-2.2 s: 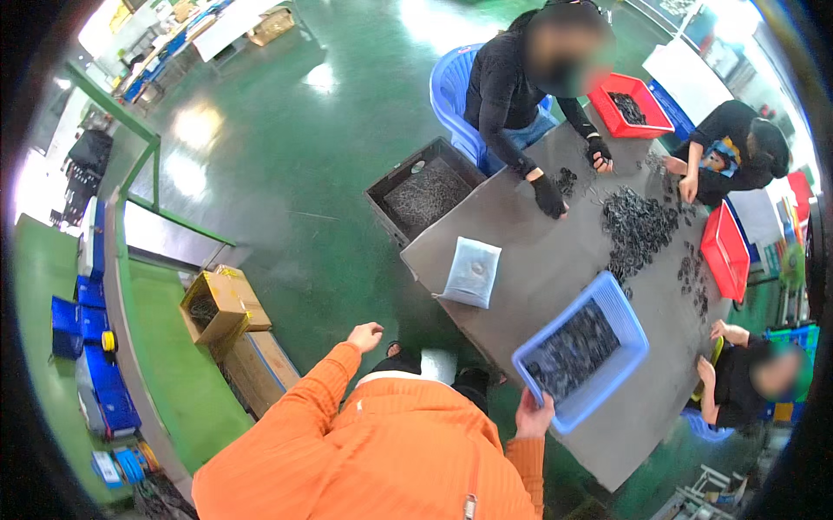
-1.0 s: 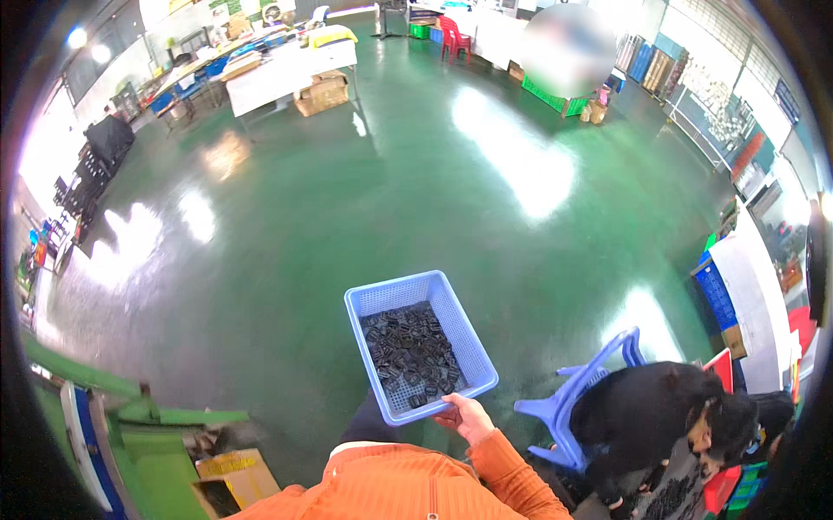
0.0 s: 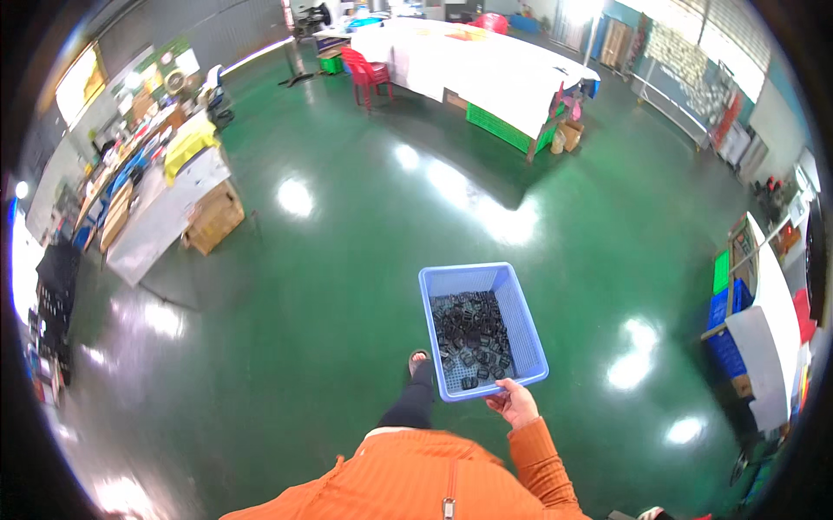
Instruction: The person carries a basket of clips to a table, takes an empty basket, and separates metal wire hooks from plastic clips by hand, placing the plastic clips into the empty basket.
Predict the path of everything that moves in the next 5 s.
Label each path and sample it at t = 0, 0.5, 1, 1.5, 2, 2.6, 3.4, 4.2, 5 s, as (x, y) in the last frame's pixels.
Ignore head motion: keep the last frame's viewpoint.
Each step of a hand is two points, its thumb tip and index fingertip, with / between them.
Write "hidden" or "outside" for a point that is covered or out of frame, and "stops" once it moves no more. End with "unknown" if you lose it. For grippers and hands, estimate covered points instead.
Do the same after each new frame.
blue plastic basket of black clips: (479, 330) (572, 263) (647, 229) (720, 289) (759, 307) (756, 304) (775, 303) stops
left hand: (337, 474)/(333, 477) (416, 135)/(419, 136) (471, 200)/(464, 201) (704, 221)/(698, 226) (755, 288)/(757, 284) (757, 290)/(754, 281) (785, 362)/(787, 358) (781, 377)/(781, 369) (748, 439)/(744, 442)
right hand: (500, 383)/(498, 386) (571, 293)/(567, 294) (642, 235)/(639, 235) (720, 283)/(716, 282) (771, 310)/(765, 316) (707, 450)/(705, 451) unknown

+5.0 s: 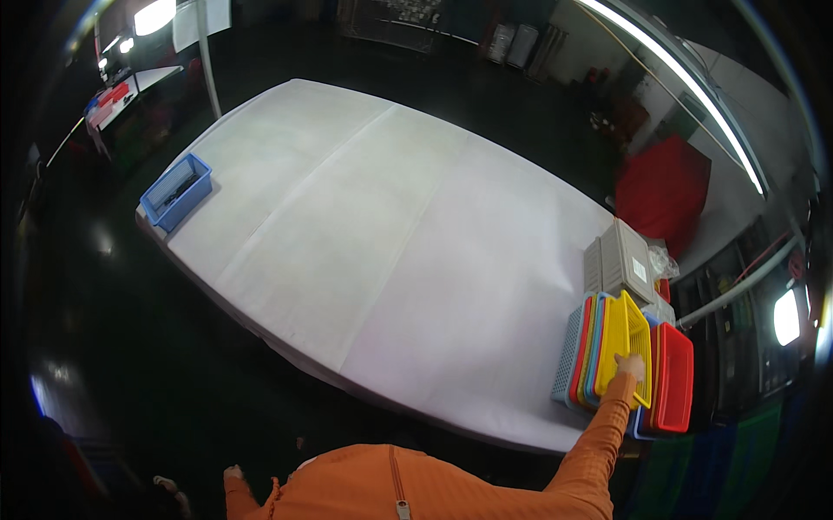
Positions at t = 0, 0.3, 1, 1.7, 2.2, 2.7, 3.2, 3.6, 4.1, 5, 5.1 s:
yellow plastic basket: (626, 346) (587, 283) (68, 361) (81, 330) (57, 315) hidden hidden hidden hidden hidden hidden
left hand: (237, 466)/(239, 469) (276, 475)/(278, 477) (155, 453)/(160, 453) (72, 408)/(75, 409) unknown
right hand: (619, 356)/(631, 358) (560, 332)/(569, 327) (87, 368)/(84, 361) (85, 338)/(88, 329) (60, 325)/(63, 322) unknown

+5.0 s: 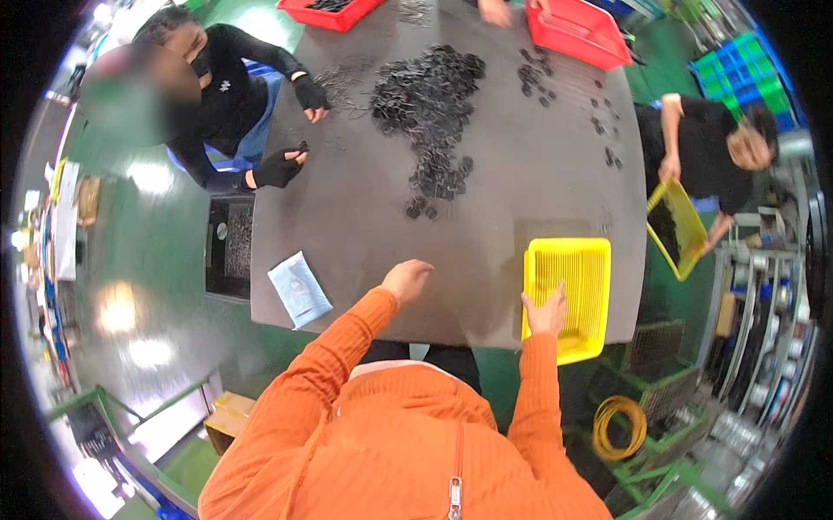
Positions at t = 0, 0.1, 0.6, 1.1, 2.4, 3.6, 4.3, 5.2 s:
left hand: (423, 274)/(428, 268) (403, 255)/(407, 249) (403, 141)/(397, 139) (420, 159)/(421, 159) (385, 184)/(388, 195) (359, 232)/(362, 234) (375, 222)/(382, 220) (387, 183)/(376, 182)
right hand: (536, 297)/(559, 283) (538, 276)/(560, 256) (470, 136)/(473, 132) (445, 168)/(452, 157) (473, 190)/(475, 180) (429, 213)/(435, 201) (456, 246)/(461, 240) (411, 199)/(420, 194)

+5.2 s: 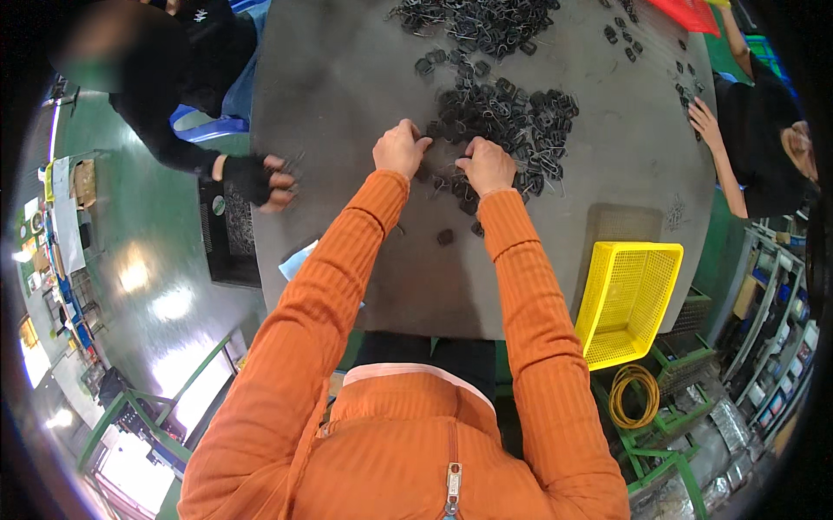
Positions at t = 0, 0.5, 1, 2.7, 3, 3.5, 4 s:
handful of black plastic clips: hidden hidden (527, 212) (517, 218) (524, 235) (532, 244) (528, 247)
left hand: (428, 137)/(411, 134) (426, 152)/(413, 151) (421, 162)/(412, 165) (396, 199)/(394, 201) (440, 218)/(437, 224) (454, 240)/(448, 244) (435, 236)/(432, 243)
right hand: (461, 159)/(473, 152) (465, 172)/(476, 167) (527, 193)/(527, 192) (520, 217)/(520, 220) (540, 241)/(541, 244) (546, 252)/(546, 254) (542, 255)/(543, 258)

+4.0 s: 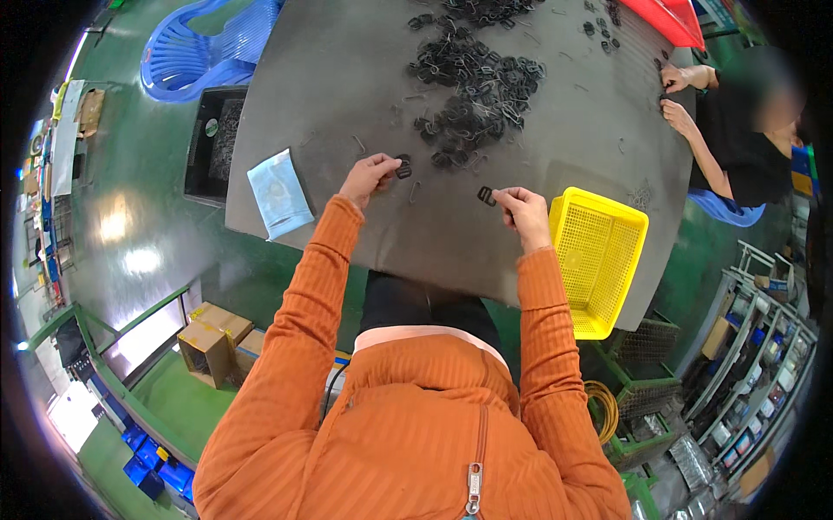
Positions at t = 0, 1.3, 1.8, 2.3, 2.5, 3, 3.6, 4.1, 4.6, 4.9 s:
handful of black plastic clips: (487, 196) (517, 195) (569, 259) (587, 275) stops
left hand: (395, 164)/(390, 172) (491, 202)/(490, 214) (488, 188)/(478, 188) (468, 154)/(469, 134) (437, 142)/(445, 116) (448, 122)/(446, 129) (419, 132)/(418, 129) (399, 141)/(401, 138) (396, 163)/(403, 156) (389, 167)/(395, 157)
right hand: (497, 193)/(498, 198) (519, 196)/(524, 194) (569, 254)/(572, 255) (563, 215)/(568, 206) (478, 165)/(501, 152) (485, 128)/(479, 134) (493, 160)/(502, 153) (485, 187)/(492, 182) (489, 204)/(491, 198) (493, 198)/(494, 194)

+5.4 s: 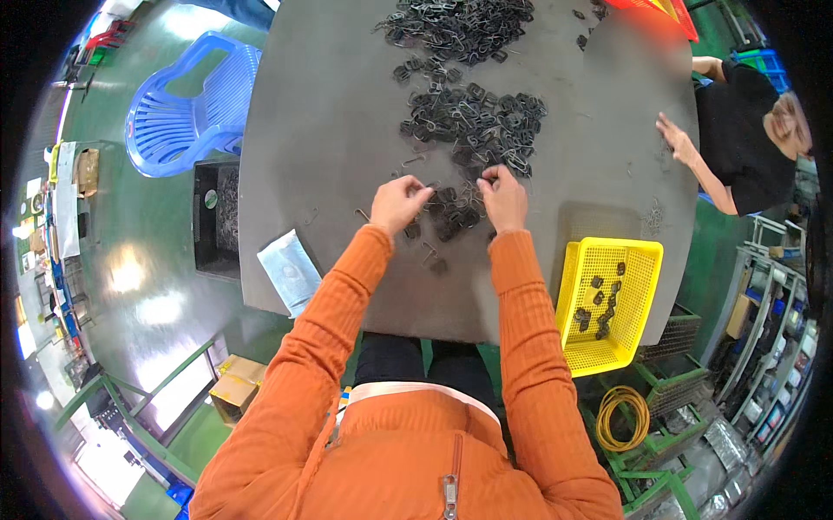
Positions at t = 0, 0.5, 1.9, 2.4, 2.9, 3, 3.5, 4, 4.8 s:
handful of black plastic clips: hidden (499, 190) (519, 221) (498, 231) (520, 206) (520, 204) (550, 271) (590, 301) (590, 301)
handful of black plastic clips: hidden (423, 201) (438, 220) (465, 206) (433, 194) (433, 196) (430, 204) (427, 211) (438, 230)
left hand: (425, 193)/(421, 195) (415, 197)/(411, 197) (449, 222)/(440, 215) (469, 213)/(462, 200) (434, 198)/(428, 199) (433, 212)/(417, 204) (413, 199)/(402, 198) (431, 209)/(421, 222) (441, 234)/(431, 225)
right hand: (478, 183)/(485, 182) (501, 192)/(506, 193) (524, 223)/(526, 225) (501, 234)/(507, 223) (528, 209)/(531, 210) (520, 204)/(531, 204) (549, 272)/(549, 268) (552, 253)/(558, 244) (460, 225)/(472, 219)

